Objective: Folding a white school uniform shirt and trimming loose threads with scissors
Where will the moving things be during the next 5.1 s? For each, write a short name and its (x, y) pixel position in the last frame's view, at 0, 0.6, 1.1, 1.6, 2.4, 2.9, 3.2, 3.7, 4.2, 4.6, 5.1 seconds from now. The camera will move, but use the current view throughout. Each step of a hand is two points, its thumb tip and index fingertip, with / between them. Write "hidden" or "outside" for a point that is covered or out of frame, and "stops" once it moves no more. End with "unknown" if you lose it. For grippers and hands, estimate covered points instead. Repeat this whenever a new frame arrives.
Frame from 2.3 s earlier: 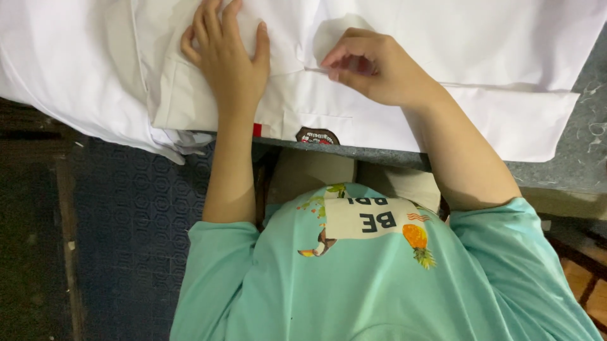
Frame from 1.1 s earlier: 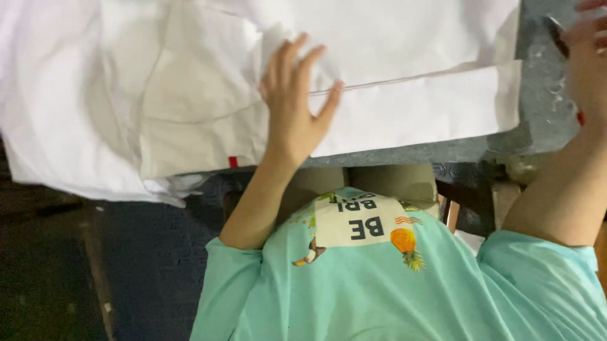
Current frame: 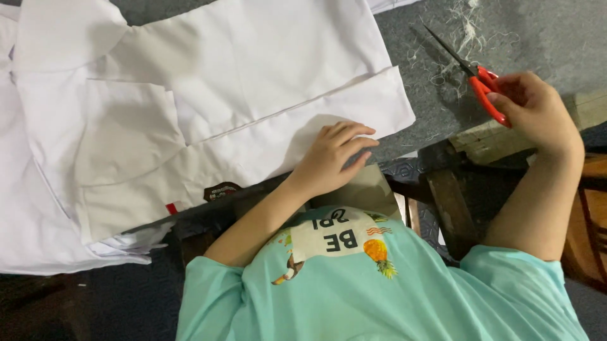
red-handled scissors: (476, 79) (466, 80) (373, 116) (263, 118) (246, 121) (236, 122) (236, 122) (232, 122) (224, 123) (223, 124) (228, 109)
left hand: (368, 153)/(376, 145) (405, 106)/(407, 85) (265, 136)/(273, 128) (184, 147)/(179, 132) (192, 150)/(184, 147) stops
right hand: (492, 97)/(495, 86) (525, 92)/(457, 127) (373, 140)/(371, 123) (292, 152)/(299, 116) (281, 146)/(290, 111) (278, 145)/(286, 114) (279, 147)/(285, 113) (278, 145)/(285, 112) (276, 144)/(291, 113) (278, 143)/(288, 113) (290, 126)/(314, 96)

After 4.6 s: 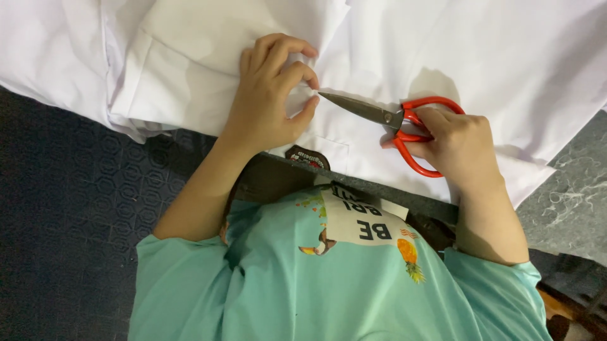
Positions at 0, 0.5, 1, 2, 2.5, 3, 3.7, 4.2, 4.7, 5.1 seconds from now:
white school uniform shirt: (368, 62) (368, 62) (368, 62) (368, 62) (368, 62) (368, 62) (368, 62) (368, 62) (368, 62) (357, 73)
red-handled scissors: (399, 120) (431, 112) (551, 207) (588, 197) stops
left hand: (312, 97)/(309, 89) (311, 99)/(309, 90) (391, 165)/(394, 155) (451, 218)/(483, 189) (455, 221)/(483, 199) (454, 220)/(487, 200) (457, 223)/(465, 216) (262, 38)/outside (150, 76)/(94, 47) (113, 69)/(110, 110)
right hand: (383, 144)/(420, 124) (411, 139)/(464, 133) (517, 211)/(566, 211) (562, 171)/(572, 156) (495, 107)/(495, 113) (526, 136)/(525, 129) outside/(596, 179) outside (515, 198)/(514, 199) (505, 193)/(506, 224)

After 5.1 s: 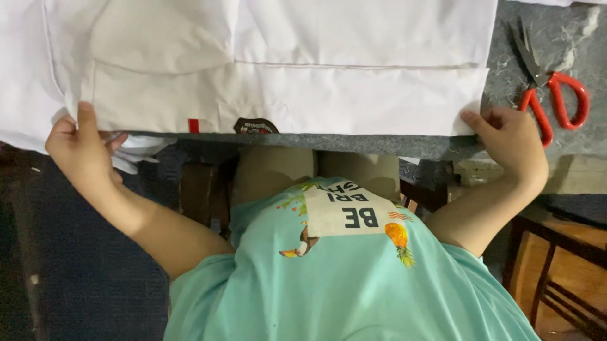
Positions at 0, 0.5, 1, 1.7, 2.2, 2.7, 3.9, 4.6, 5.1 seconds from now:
white school uniform shirt: (285, 47) (286, 51) (281, 52) (279, 49) (280, 48) (275, 37) (233, 33) stops
left hand: (83, 103)/(87, 137) (30, 110)/(32, 124) (92, 113)/(83, 114) (80, 100)/(82, 104) (87, 100)/(85, 102) (95, 108)/(90, 119) (156, 89)/(132, 72) (250, 93)/(230, 56) (250, 94)/(233, 58)
right hand: (467, 112)/(482, 142) (470, 110)/(488, 135) (467, 119)/(476, 121) (478, 107)/(475, 105) (467, 114)/(470, 115) (370, 61)/(366, 37) outside (233, 6)/(223, 12) outside

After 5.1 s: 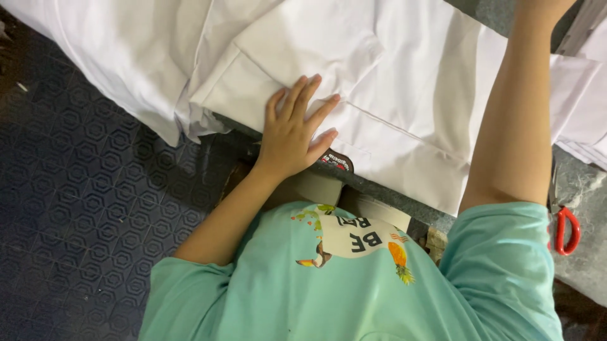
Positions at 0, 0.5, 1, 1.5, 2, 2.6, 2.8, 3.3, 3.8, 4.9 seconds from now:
white school uniform shirt: (394, 90) (394, 90) (386, 94) (376, 89) (381, 84) (391, 87) (392, 91) (410, 107) (410, 107) (407, 84)
left hand: (335, 131)/(339, 98) (335, 126)/(338, 94) (336, 126)/(339, 95) (207, 50)/(266, 55) (253, 55)/(255, 28) (268, 69)/(271, 34) (264, 67)/(272, 31) (325, 95)/(309, 48) (289, 70)/(269, 30) outside
right hand: (404, 18)/(390, 8) (344, 59)/(354, 49) (350, 42)/(371, 39) (318, 146)/(324, 122) (333, 115)/(342, 125) (338, 108)/(348, 107) (336, 111)/(348, 113) (310, 124)/(321, 77) (309, 124)/(317, 78) outside

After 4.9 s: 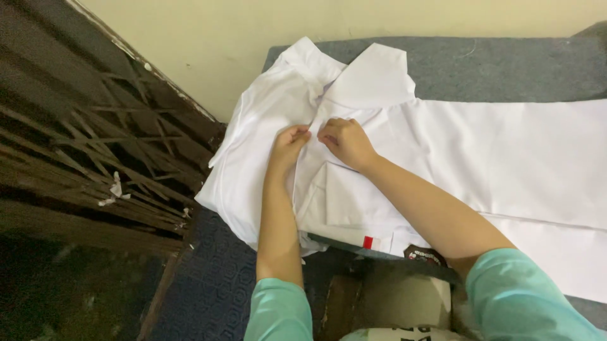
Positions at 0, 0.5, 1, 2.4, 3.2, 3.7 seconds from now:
white school uniform shirt: (469, 180) (460, 181) (461, 179) (469, 181) (525, 175) (461, 161)
left hand: (309, 134)/(311, 128) (305, 136)/(308, 130) (305, 135)/(306, 130) (302, 135)/(302, 129) (356, 77)/(341, 76) (339, 68)/(336, 74)
right hand: (323, 142)/(322, 141) (426, 106)/(422, 107) (406, 110)/(400, 110) (478, 59)/(479, 60) (396, 63)/(399, 48) (412, 65)/(411, 60)

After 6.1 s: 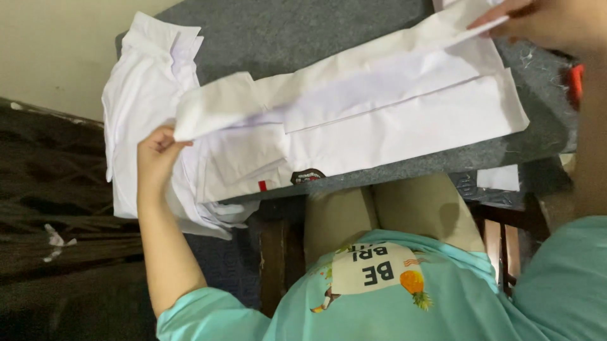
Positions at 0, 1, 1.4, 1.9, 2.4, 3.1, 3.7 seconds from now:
white school uniform shirt: (351, 114) (355, 113) (358, 110) (380, 126) (379, 126) (373, 119) (373, 118)
left hand: (189, 140)/(184, 136) (196, 170)/(203, 160) (202, 172)/(183, 185) (215, 186)/(200, 186) (214, 116)/(212, 146) (210, 107)/(210, 103) (218, 105)/(216, 98)
right hand: (493, 38)/(477, 39) (496, 34)/(497, 23) (485, 70)/(523, 70) (521, 87)/(552, 85) (519, 41)/(533, 68) (520, 31)/(532, 33) (524, 40)/(531, 25)

